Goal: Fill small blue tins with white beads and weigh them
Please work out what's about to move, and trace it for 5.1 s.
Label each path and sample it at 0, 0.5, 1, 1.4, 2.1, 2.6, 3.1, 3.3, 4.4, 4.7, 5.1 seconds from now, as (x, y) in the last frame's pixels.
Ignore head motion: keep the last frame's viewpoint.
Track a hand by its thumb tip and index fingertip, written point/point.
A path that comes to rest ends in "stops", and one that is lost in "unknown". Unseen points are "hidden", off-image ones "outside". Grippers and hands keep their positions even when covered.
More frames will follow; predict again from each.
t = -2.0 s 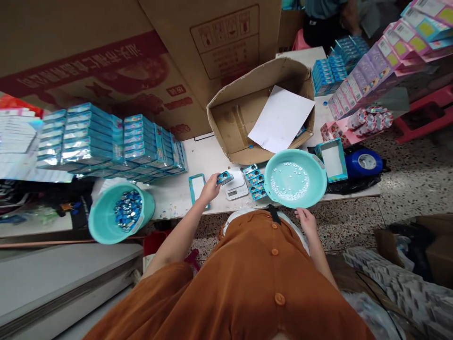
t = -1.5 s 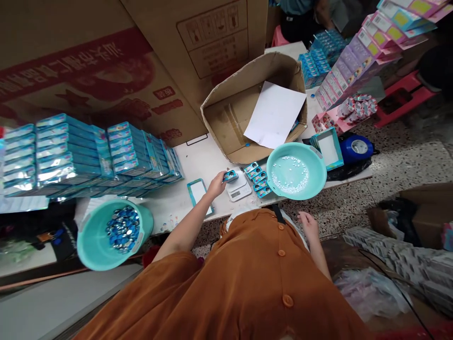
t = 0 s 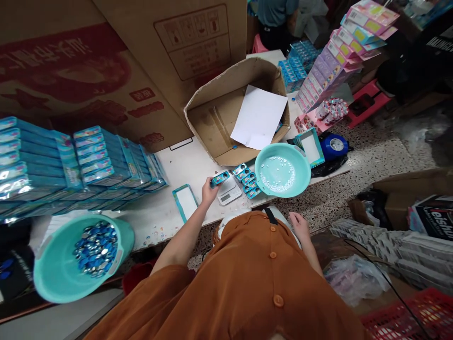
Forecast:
small blue tin: (220, 178) (260, 169) (267, 172) (269, 173) (216, 185) (218, 180) (220, 179) (220, 179) (245, 169) (255, 167) (252, 173)
left hand: (221, 184)/(217, 179) (258, 172)/(257, 164) (270, 174)/(264, 166) (273, 178)/(265, 172) (223, 187)/(213, 186) (222, 184)/(216, 178) (210, 201)/(201, 193) (207, 206)/(199, 198) (248, 174)/(243, 164) (260, 171)/(256, 164) (260, 174)/(252, 168)
right hand: (291, 215)/(288, 217) (302, 189)/(296, 192) (304, 183)/(299, 186) (305, 178)/(300, 181) (299, 186)/(295, 189) (295, 203)/(293, 205) (287, 204)/(285, 206) (283, 204)/(281, 205) (290, 197)/(286, 200) (301, 189)/(296, 192) (304, 188)/(299, 192)

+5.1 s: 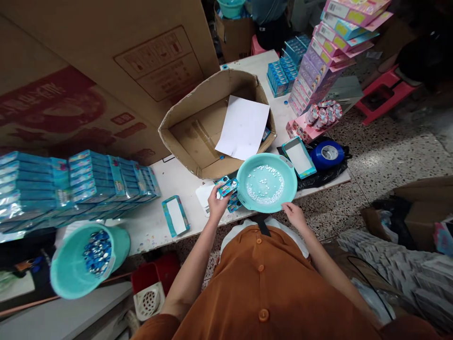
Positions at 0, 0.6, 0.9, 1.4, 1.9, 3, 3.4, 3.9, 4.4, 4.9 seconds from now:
small blue tin: (227, 189) (203, 202) (195, 202) (199, 195) (199, 194) (203, 195) (201, 195) (208, 191) (242, 179) (241, 181)
left hand: (231, 191)/(225, 185) (207, 204)/(198, 202) (198, 205)/(191, 202) (199, 201)/(195, 195) (200, 200)/(195, 194) (193, 225)/(186, 214) (198, 207)/(190, 196) (206, 197)/(205, 186) (240, 184)/(242, 176) (241, 185)/(242, 177)
right hand: (283, 205)/(280, 208) (280, 206)/(279, 208) (268, 221)/(269, 221) (258, 246)/(260, 243) (258, 247)/(260, 244) (251, 247)/(253, 245) (251, 249)/(252, 247) (260, 238)/(258, 237) (275, 233)/(271, 233) (272, 230)/(269, 229)

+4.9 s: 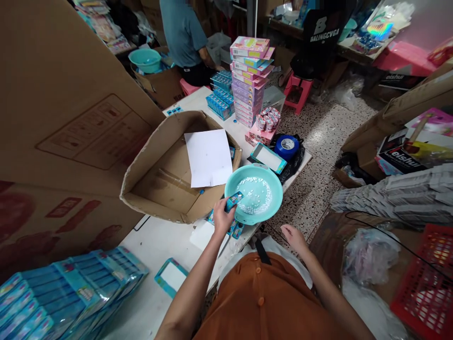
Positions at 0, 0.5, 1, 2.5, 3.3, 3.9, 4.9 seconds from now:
small blue tin: (233, 201) (219, 221) (195, 245) (202, 234) (202, 236) (218, 211) (200, 235)
left hand: (235, 205)/(232, 198) (224, 226)/(215, 219) (198, 248)/(191, 246) (201, 271)/(190, 264) (205, 243)/(195, 236) (219, 217)/(214, 207) (207, 237)/(197, 237)
right hand: (282, 229)/(279, 230) (280, 237)/(277, 238) (272, 245)/(271, 244) (269, 253)/(269, 252) (269, 254)/(270, 254) (276, 230)/(274, 233) (277, 226)/(276, 228)

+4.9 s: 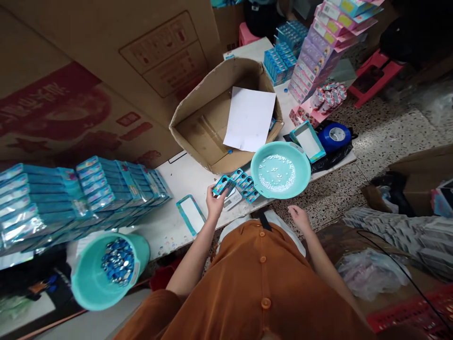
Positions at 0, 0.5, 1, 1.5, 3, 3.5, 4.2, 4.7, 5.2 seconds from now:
small blue tin: (222, 186) (218, 187) (218, 187) (218, 187) (182, 205) (183, 201) (179, 202) stops
small blue tin: (252, 196) (252, 196) (252, 196) (252, 196) (252, 196) (252, 196) (252, 196) (256, 202) (221, 198)
left hand: (227, 190)/(219, 186) (220, 192)/(215, 187) (212, 204)/(203, 195) (204, 211)/(198, 205) (181, 211)/(181, 203) (182, 205)/(183, 197) (249, 210)/(250, 200) (254, 209)/(257, 208) (221, 200)/(218, 195)
right hand: (290, 208)/(287, 210) (282, 224)/(281, 225) (277, 226)/(276, 228) (273, 226)/(274, 227) (266, 225)/(268, 225) (265, 226)/(266, 227) (270, 226)/(269, 227) (280, 240)/(278, 241) (278, 230)/(276, 230)

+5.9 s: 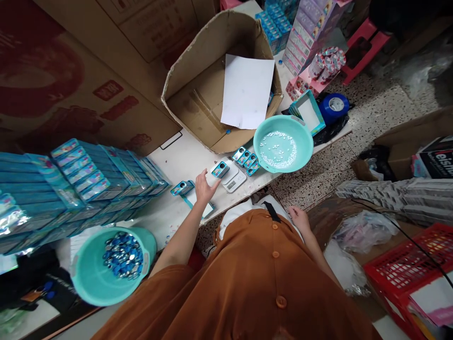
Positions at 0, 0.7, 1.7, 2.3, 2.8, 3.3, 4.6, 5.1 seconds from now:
handful of white beads: hidden hidden hidden hidden hidden (267, 146) (283, 148) (284, 147)
left hand: (219, 180)/(206, 169) (220, 202)/(210, 200) (275, 197)/(271, 198) (274, 204)/(270, 206) (273, 210)/(270, 211) unknown
right hand: (290, 209)/(287, 211) (298, 165)/(294, 167) (271, 163)/(261, 155) (270, 145)/(267, 143) (269, 151)/(265, 141) (264, 148)/(262, 146) (283, 135)/(285, 144) (289, 140)/(286, 142)

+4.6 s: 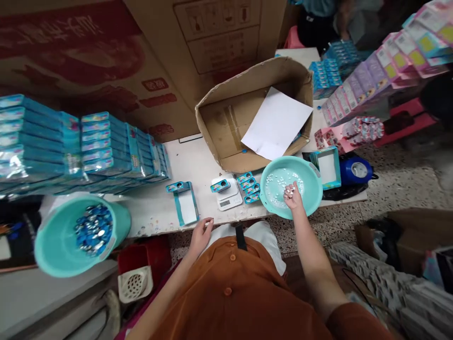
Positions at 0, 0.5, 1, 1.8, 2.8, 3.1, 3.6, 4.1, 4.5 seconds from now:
handful of white beads: (290, 192) (291, 193) (254, 191) (233, 186) (230, 179) (229, 179) (228, 179) stops
left hand: (213, 221)/(214, 220) (207, 215)/(208, 215) (202, 214)/(205, 214) (197, 211)/(201, 213) (192, 211)/(197, 212) stops
right hand: (294, 180)/(293, 189) (298, 187)/(294, 189) (257, 185)/(256, 185) (238, 180)/(235, 179) (240, 172)/(230, 175) (239, 172)/(229, 174) (238, 171)/(228, 174) stops

